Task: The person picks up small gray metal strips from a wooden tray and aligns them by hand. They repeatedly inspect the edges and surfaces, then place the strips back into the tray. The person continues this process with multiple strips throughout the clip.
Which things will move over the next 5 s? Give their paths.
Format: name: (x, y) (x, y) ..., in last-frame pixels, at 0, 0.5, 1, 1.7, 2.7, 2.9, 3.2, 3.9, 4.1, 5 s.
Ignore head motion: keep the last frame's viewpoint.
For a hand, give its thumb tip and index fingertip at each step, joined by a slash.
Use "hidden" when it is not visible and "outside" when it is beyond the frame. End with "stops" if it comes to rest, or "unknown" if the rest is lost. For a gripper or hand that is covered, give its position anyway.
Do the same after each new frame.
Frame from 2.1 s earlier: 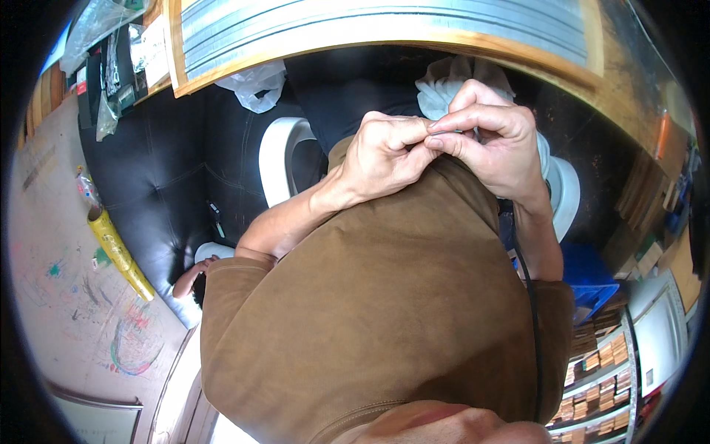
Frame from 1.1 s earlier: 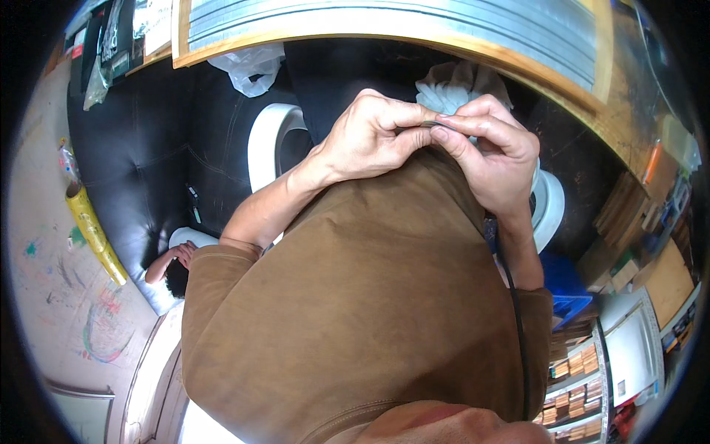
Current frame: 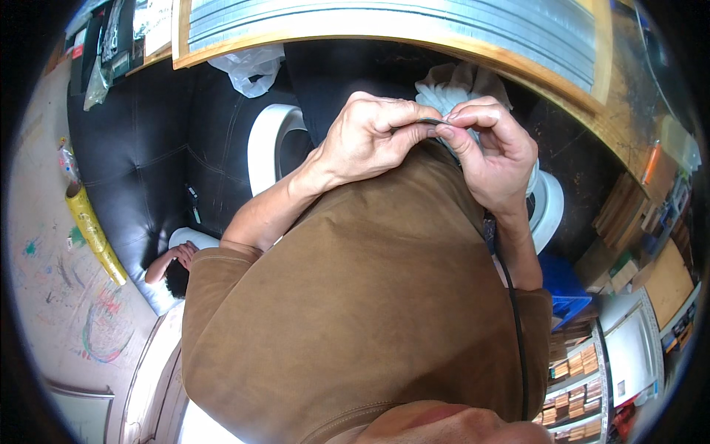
bundle of gray metal strips: (430, 121) (432, 122) (431, 123) (430, 122) (427, 118) (433, 113) (440, 119) (442, 138) (442, 119) (443, 127)
thin gray metal strip: hidden hidden hidden hidden hidden hidden (593, 166) (482, 181) (629, 176) hidden
left hand: (433, 133)/(444, 119) (435, 134)/(444, 121) (437, 136)/(445, 121) (434, 137)/(443, 120) (436, 131)/(441, 121) (443, 130)/(450, 122) (455, 126)/(460, 115) (457, 139)/(465, 132) (456, 122)/(464, 117) (454, 127)/(464, 116)
right hand: (441, 129)/(451, 122) (442, 130)/(452, 123) (444, 131)/(453, 122) (443, 127)/(451, 120) (505, 127)/(515, 129) (664, 125)/(663, 115) (626, 125)/(623, 116) (494, 129)/(486, 126) (654, 125)/(651, 115) (457, 136)/(469, 121)

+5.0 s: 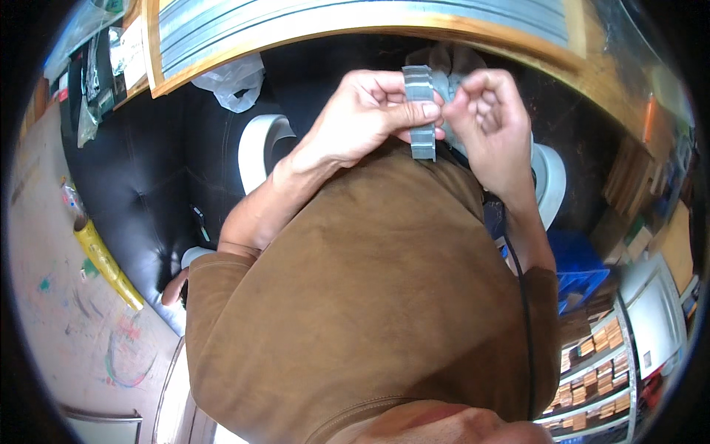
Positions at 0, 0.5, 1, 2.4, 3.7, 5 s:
bundle of gray metal strips: (420, 112) (428, 107) (468, 114) (458, 90) (436, 130) (433, 101)
left hand: (431, 109)/(441, 97) (443, 105)/(449, 96) (441, 78)/(461, 66) (469, 93)/(467, 98) (450, 125)/(454, 124) (446, 117)/(447, 116)
right hand: (436, 118)/(446, 101) (427, 166)/(426, 152) (444, 147)/(438, 145) (437, 146)/(437, 139) (436, 84)/(428, 91) (443, 93)/(429, 80)

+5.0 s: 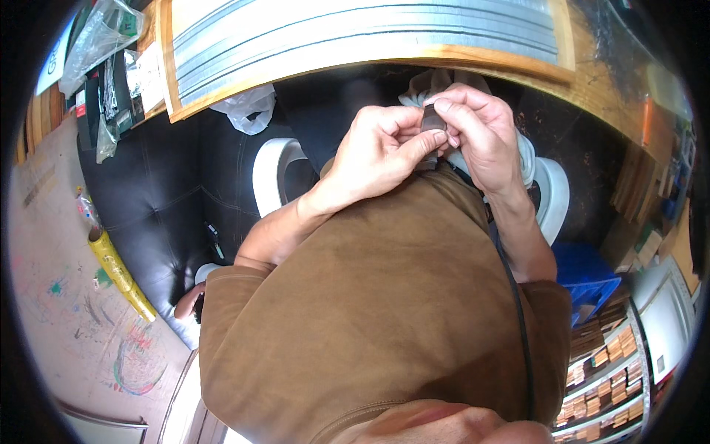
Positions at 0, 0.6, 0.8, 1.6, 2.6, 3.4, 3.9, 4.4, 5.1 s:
bundle of gray metal strips: (433, 124) (436, 119) (436, 117) (437, 124) (423, 152) stops
left hand: (445, 140)/(447, 138) (449, 107)/(459, 106) (451, 110)/(458, 106) (447, 120)/(456, 115) (436, 150)/(443, 142) (435, 154)/(442, 146) stops
right hand: (442, 116)/(428, 104) (444, 87)/(427, 84) (440, 87)/(427, 83) (434, 95)/(426, 91) (436, 130)/(426, 106) (437, 132)/(434, 108) (437, 132)/(436, 109) stops

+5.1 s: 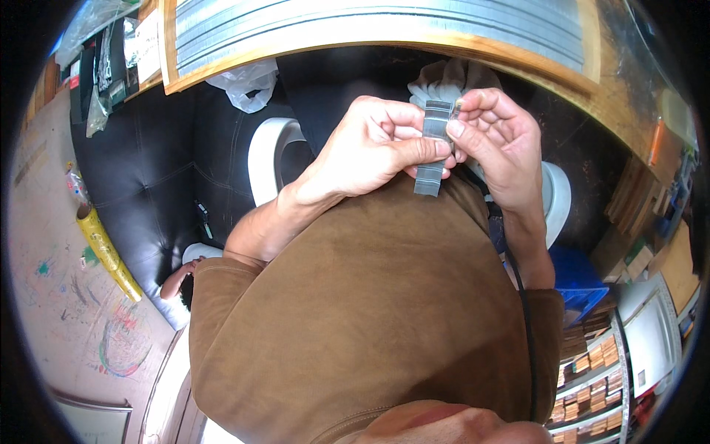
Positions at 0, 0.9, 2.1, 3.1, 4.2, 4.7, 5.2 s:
bundle of gray metal strips: (433, 148) (433, 146) (434, 142) (440, 139) (451, 141) (445, 120) (443, 110)
left hand: (447, 149)/(456, 140) (446, 148)/(456, 139) (446, 146)/(451, 141) (454, 141)/(460, 136) (468, 138)/(475, 135) (459, 134)/(463, 127) (460, 105)/(468, 106)
right hand: (454, 125)/(455, 104) (457, 121)/(451, 113) (491, 116)/(484, 112) (457, 119)/(459, 97) (429, 192)/(456, 84) (447, 169)/(481, 75) (454, 78)/(440, 76)

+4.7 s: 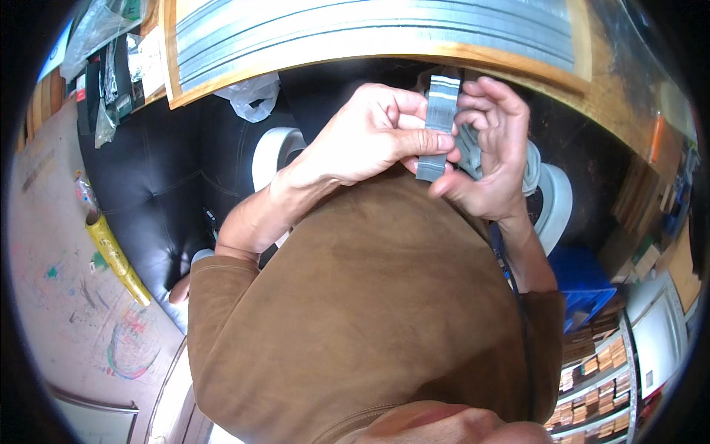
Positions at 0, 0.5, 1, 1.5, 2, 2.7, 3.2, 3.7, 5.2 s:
bundle of gray metal strips: (437, 128) (434, 117) (436, 117) (433, 118) (432, 116) (434, 145) (436, 148) (433, 115) (427, 145)
left hand: (450, 140)/(456, 133) (450, 112)/(459, 113) (454, 116)/(460, 117) (447, 115)/(457, 112) (445, 110)/(454, 109) (444, 146)/(457, 135) (444, 150)/(458, 140) (446, 109)/(456, 106) (438, 145)/(449, 137)
right hand: (438, 176)/(471, 80) (444, 85)/(431, 84) (447, 78)/(429, 82) (438, 94)/(424, 88) (436, 88)/(424, 83) (433, 119)/(427, 116) (431, 125)/(428, 122) (443, 86)/(428, 86) (433, 117)/(426, 98)

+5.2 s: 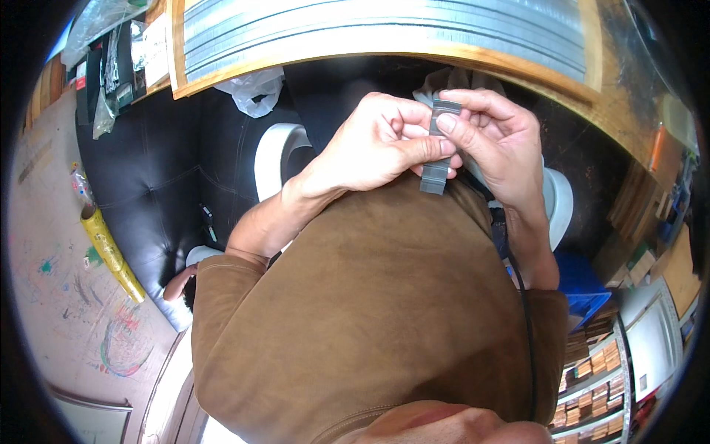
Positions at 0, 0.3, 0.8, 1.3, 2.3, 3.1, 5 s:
bundle of gray metal strips: (439, 147) (439, 147) (438, 147) (439, 147) (453, 151) (542, 146) (446, 131)
left hand: (450, 147)/(460, 139) (449, 147)/(460, 138) (450, 146)/(459, 140) (451, 147)/(459, 143) (455, 146)/(460, 147) (450, 126)/(458, 119) (457, 136)/(465, 133)
right hand: (446, 119)/(440, 99) (447, 118)/(441, 97) (448, 116)/(441, 97) (450, 115)/(443, 97) (459, 120)/(452, 117) (567, 125)/(563, 115) (448, 104)/(435, 96)

